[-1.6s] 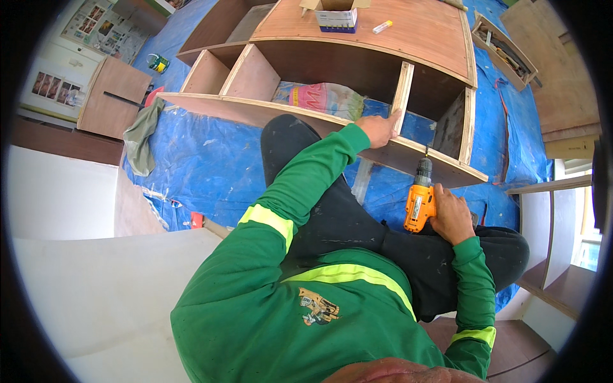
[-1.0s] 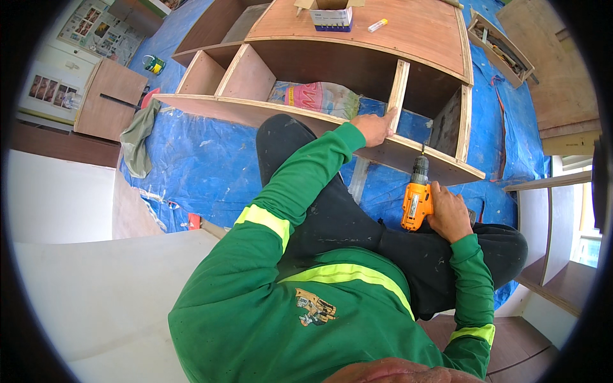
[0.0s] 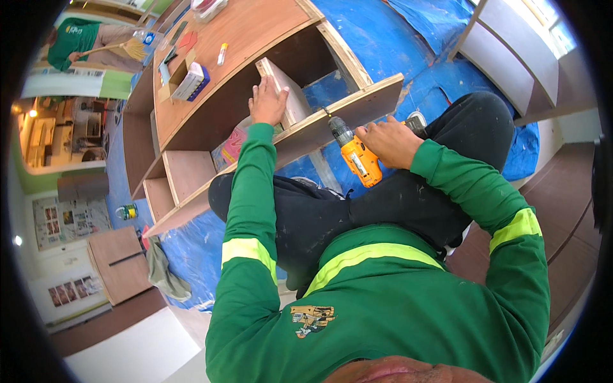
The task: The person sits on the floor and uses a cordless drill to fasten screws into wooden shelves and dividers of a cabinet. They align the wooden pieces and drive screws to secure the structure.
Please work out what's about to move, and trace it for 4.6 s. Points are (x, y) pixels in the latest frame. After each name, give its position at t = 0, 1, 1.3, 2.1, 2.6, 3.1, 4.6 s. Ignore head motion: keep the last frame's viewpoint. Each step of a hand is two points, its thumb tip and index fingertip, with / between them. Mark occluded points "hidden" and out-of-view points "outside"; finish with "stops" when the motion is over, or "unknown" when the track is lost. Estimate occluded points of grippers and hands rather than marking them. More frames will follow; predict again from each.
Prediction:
orange cordless drill: (359, 155) (346, 182) (353, 190) (358, 190) stops
left hand: (287, 89)/(268, 76) (264, 85)/(255, 69) (264, 84)/(256, 67) (265, 83)/(257, 66) (266, 82)/(258, 66) (266, 82)/(249, 62) unknown
right hand: (381, 147)/(369, 136) (357, 168)/(351, 156) (365, 180)/(362, 172) (371, 184)/(370, 178) stops

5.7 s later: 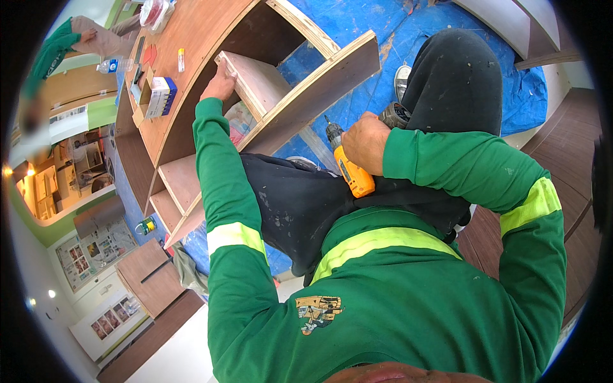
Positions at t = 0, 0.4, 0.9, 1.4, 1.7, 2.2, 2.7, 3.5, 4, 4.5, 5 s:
orange cordless drill: (352, 169) (353, 168) (353, 168) (354, 168) (353, 167) (353, 154) (354, 153) (269, 71) (239, 75) (231, 88) (271, 26)
left hand: (234, 73)/(221, 58) (234, 73)/(221, 58) (234, 73)/(221, 59) (235, 72)/(222, 58) (235, 73)/(222, 59) (266, 111)/(238, 93) (264, 122)/(253, 108) (257, 122)/(258, 110) (242, 94)/(241, 77) (239, 103)/(234, 82) (199, 85)/(216, 70)
right hand: (367, 158)/(363, 150) (368, 158)/(362, 148) (368, 157)/(364, 150) (370, 157)/(367, 151) (369, 155)/(364, 146) (379, 146)/(373, 135) (375, 143)/(368, 131) (278, 94)/(296, 80) (237, 77)/(250, 74) (229, 87)/(240, 81) (281, 47)/(288, 33)

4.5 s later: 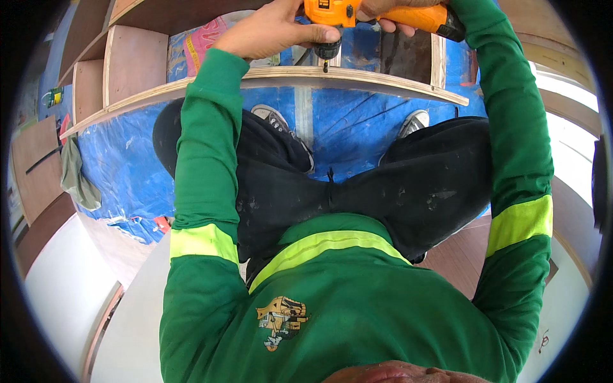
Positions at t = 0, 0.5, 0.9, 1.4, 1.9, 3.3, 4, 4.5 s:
orange cordless drill: (350, 12) (456, 33) (454, 84) (479, 90) (447, 55) (424, 85) (431, 87) (431, 85)
left hand: (344, 35)/(342, 5) outside outside outside outside (318, 81)/(302, 55) (313, 83)/(300, 59) (313, 83)/(298, 59)
right hand: (367, 17)/(368, 19) (454, 62)/(451, 48) (461, 108)/(460, 76) (481, 116)/(477, 92) (450, 76)/(457, 71) (404, 93)/(409, 86) (405, 88)/(408, 80) (405, 86)/(407, 79)

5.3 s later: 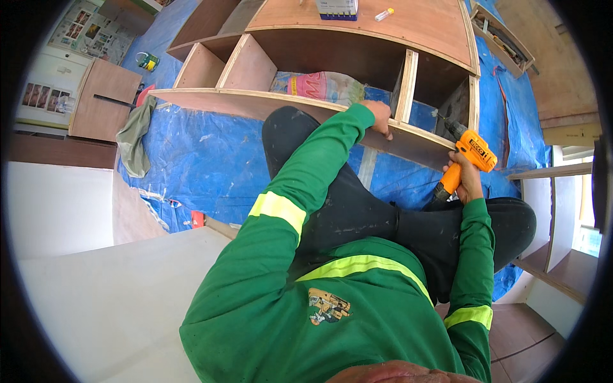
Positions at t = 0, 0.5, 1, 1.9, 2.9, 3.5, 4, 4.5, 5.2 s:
orange cordless drill: (471, 157) (471, 156) (471, 155) (468, 155) (466, 154) (464, 153) (463, 152) (461, 151) (457, 145)
left hand: (388, 141)/(381, 122) (388, 141)/(380, 123) (387, 140)/(379, 122) (385, 139)/(378, 121) (384, 140)/(376, 120) (383, 140)/(373, 119) (381, 139)/(371, 120) (380, 137)/(370, 118) (376, 132)/(371, 117)
right hand: (452, 153)/(454, 152) (453, 154)/(455, 151) (451, 154)/(454, 152) (449, 154)/(451, 149) (446, 153)/(450, 149) (446, 152)/(449, 148) (445, 152)/(449, 149) (444, 151)/(448, 148) (439, 146)/(443, 140)

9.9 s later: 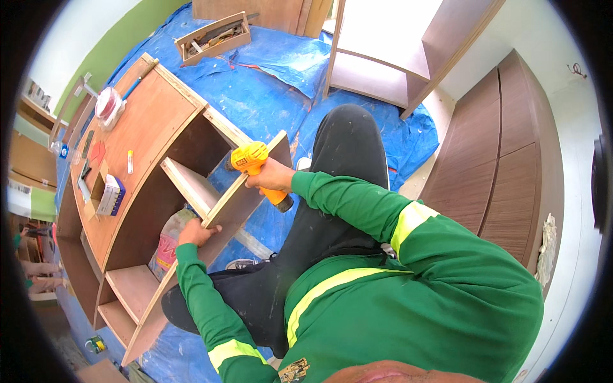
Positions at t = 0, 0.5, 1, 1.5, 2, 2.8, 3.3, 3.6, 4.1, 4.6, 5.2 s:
orange cordless drill: (253, 163) (262, 157) (256, 116) (218, 136) (219, 154) (223, 161) (219, 159) stops
left hand: (221, 226)/(208, 219) (225, 225)/(211, 220) (218, 221)/(206, 210) (191, 188)/(183, 192) (196, 188)/(185, 193) (193, 189)/(186, 197) (192, 188)/(185, 195) (192, 188)/(186, 196) (192, 187)/(186, 195) (193, 189)/(187, 196) (197, 188)/(187, 196)
right hand: (247, 183)/(246, 174) (255, 179)/(254, 169) (242, 142)/(242, 131) (205, 154)/(210, 151) (210, 167)/(213, 166) (213, 171)/(217, 170) (208, 169)/(212, 168) stops

